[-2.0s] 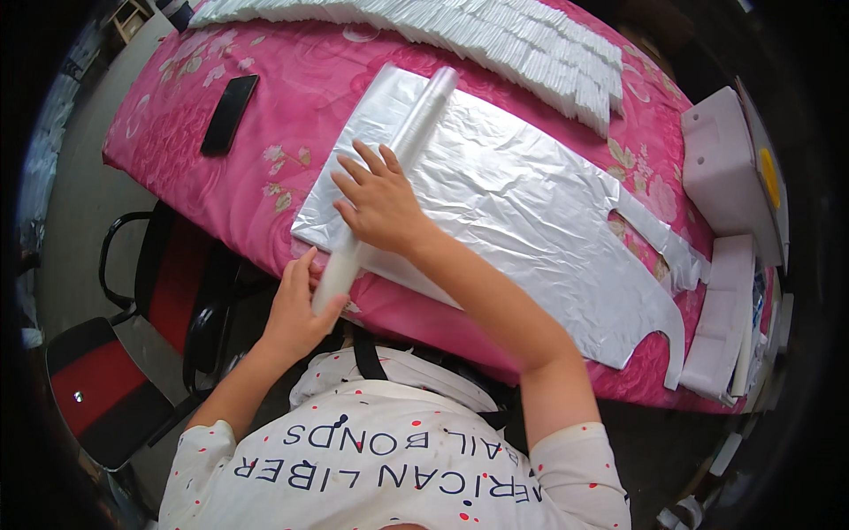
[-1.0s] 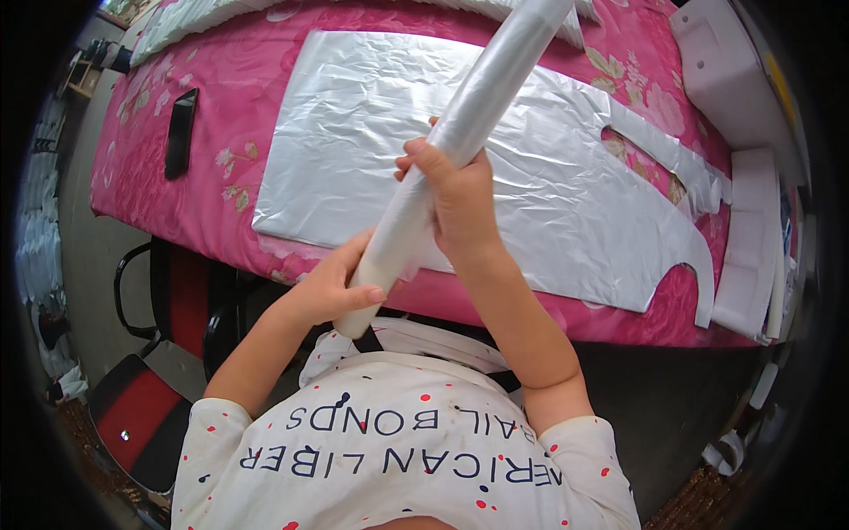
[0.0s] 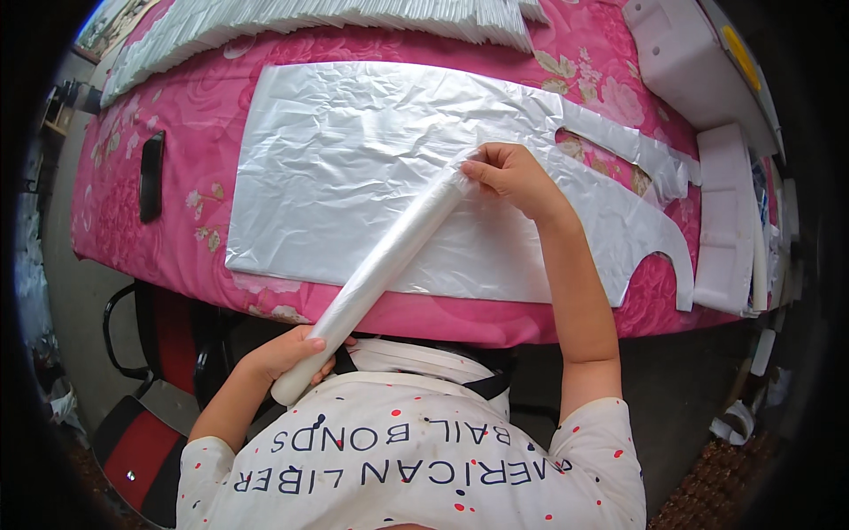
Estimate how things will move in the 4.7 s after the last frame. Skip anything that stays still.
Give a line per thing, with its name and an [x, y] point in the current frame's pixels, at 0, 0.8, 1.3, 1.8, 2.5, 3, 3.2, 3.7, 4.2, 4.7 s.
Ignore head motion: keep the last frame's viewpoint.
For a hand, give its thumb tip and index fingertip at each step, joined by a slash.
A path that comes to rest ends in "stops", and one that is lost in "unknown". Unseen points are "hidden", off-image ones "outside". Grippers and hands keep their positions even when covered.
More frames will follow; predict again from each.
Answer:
white plastic tube: [371, 276] [426, 253] [450, 224] [504, 202] [471, 204] [488, 121] stops
thin translucent plastic apron: [409, 236] [467, 199] [471, 176] [453, 200] [446, 227] [449, 220] [449, 224] [455, 229] [459, 188] [459, 190]
left hand: [325, 344]/[353, 346] [383, 270]/[398, 223] [416, 335]/[447, 274] [433, 351]/[459, 290] [434, 330]/[464, 301] [417, 339]/[443, 317] [412, 335]/[436, 319] [428, 283]/[441, 223] [455, 271]/[460, 212] [437, 234]/[457, 198]
right hand: [467, 161]/[469, 170] [529, 118]/[527, 123] [513, 109]/[517, 99] [518, 230]/[519, 189] [495, 223]/[480, 185] [498, 191]/[471, 162] [479, 276]/[446, 251] [475, 251]/[466, 238] [469, 218]/[473, 222] [476, 224]/[464, 188]

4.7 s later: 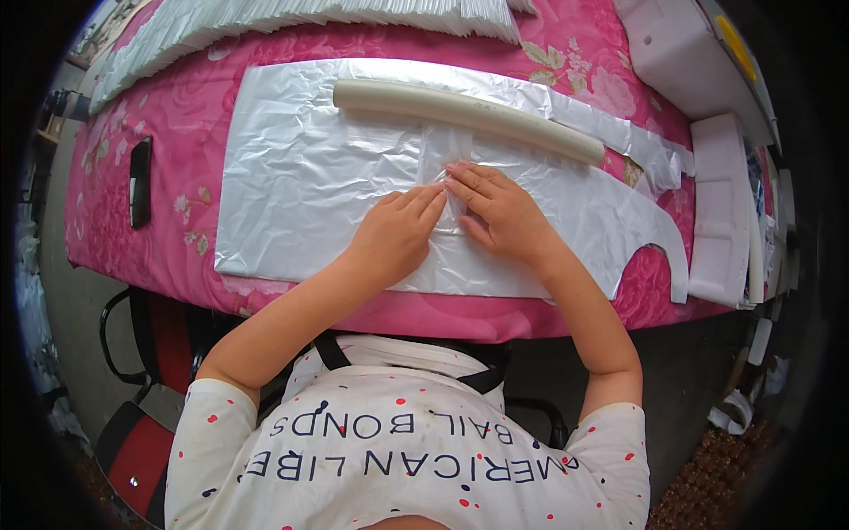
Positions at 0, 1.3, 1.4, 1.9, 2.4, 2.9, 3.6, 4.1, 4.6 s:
white plastic tube: [472, 114] [472, 114] [472, 114] [472, 114] [472, 114] [472, 114] [472, 114] [472, 142] [469, 220]
thin translucent plastic apron: [446, 185] [457, 196] [461, 196] [458, 189] [440, 186] [314, 294] [544, 57] [572, 63] [572, 63]
left hand: [424, 231]/[443, 193] [455, 221]/[460, 169] [461, 224]/[459, 168] [474, 235]/[452, 155] [442, 231]/[412, 155] [309, 325]/[322, 325] [353, 309]/[353, 279] [382, 285]/[388, 237] [482, 277]/[484, 194]
right hand: [464, 219]/[450, 184] [461, 194]/[467, 214] [461, 193]/[468, 213] [460, 195]/[467, 214] [464, 205]/[475, 184] [305, 297]/[306, 244] [557, 74]/[556, 80] [504, 186]/[516, 149] [630, 247]/[638, 223]

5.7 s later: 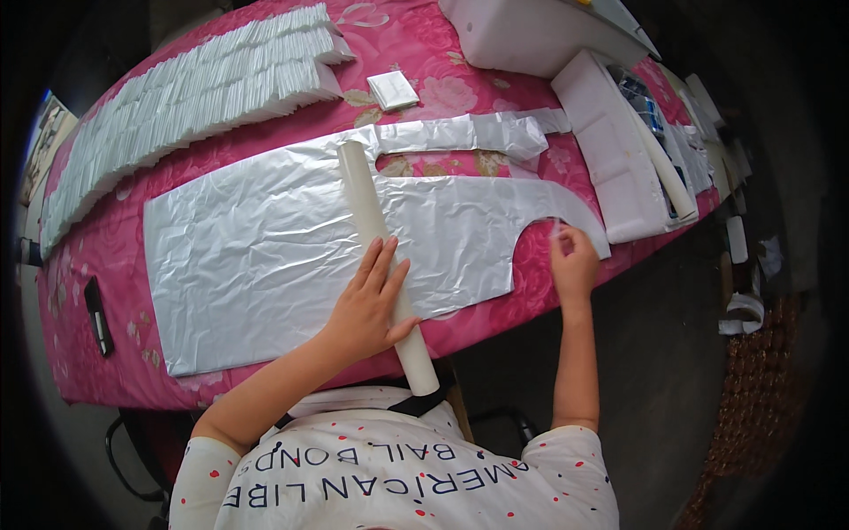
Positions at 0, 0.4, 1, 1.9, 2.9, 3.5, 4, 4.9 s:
white plastic tube: [385, 265] [384, 252] [377, 273] [385, 270] [366, 274] stops
thin translucent plastic apron: [352, 241] [346, 240] [330, 245] [330, 230] [343, 231] [344, 231] [322, 240] [306, 230]
left hand: [414, 319]/[403, 263] [347, 299]/[355, 299] [243, 285]/[238, 249] [371, 291]/[360, 245] [373, 294]/[362, 247] [373, 294]/[362, 247] [175, 281]/[145, 272] [163, 277]/[160, 278]
right hand: [554, 237]/[560, 236] [364, 373]/[359, 352] [398, 379]/[421, 371] [370, 229]/[390, 239] [533, 98]/[532, 89] [545, 117]/[544, 103] [520, 129]/[525, 120] [384, 241]/[391, 199]

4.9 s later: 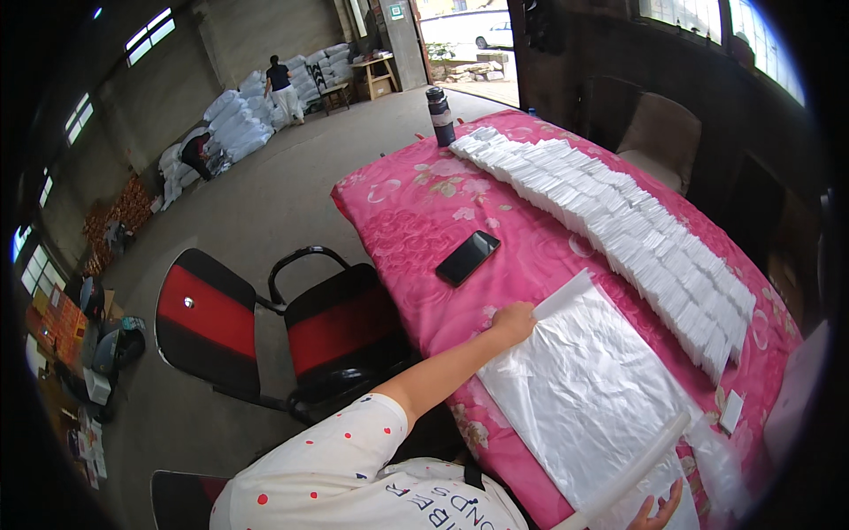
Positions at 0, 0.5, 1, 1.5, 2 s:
white plastic tube: [629, 481] [629, 481] [629, 481] [611, 481] [605, 481]
thin translucent plastic apron: [604, 417] [609, 425] [609, 425] [609, 425] [612, 435]
left hand: [535, 321]/[530, 315] [582, 358]/[587, 332] [596, 447]/[619, 427] [595, 471]/[622, 451] [592, 469]/[621, 447]
right hand: [651, 492]/[678, 477] outside unknown

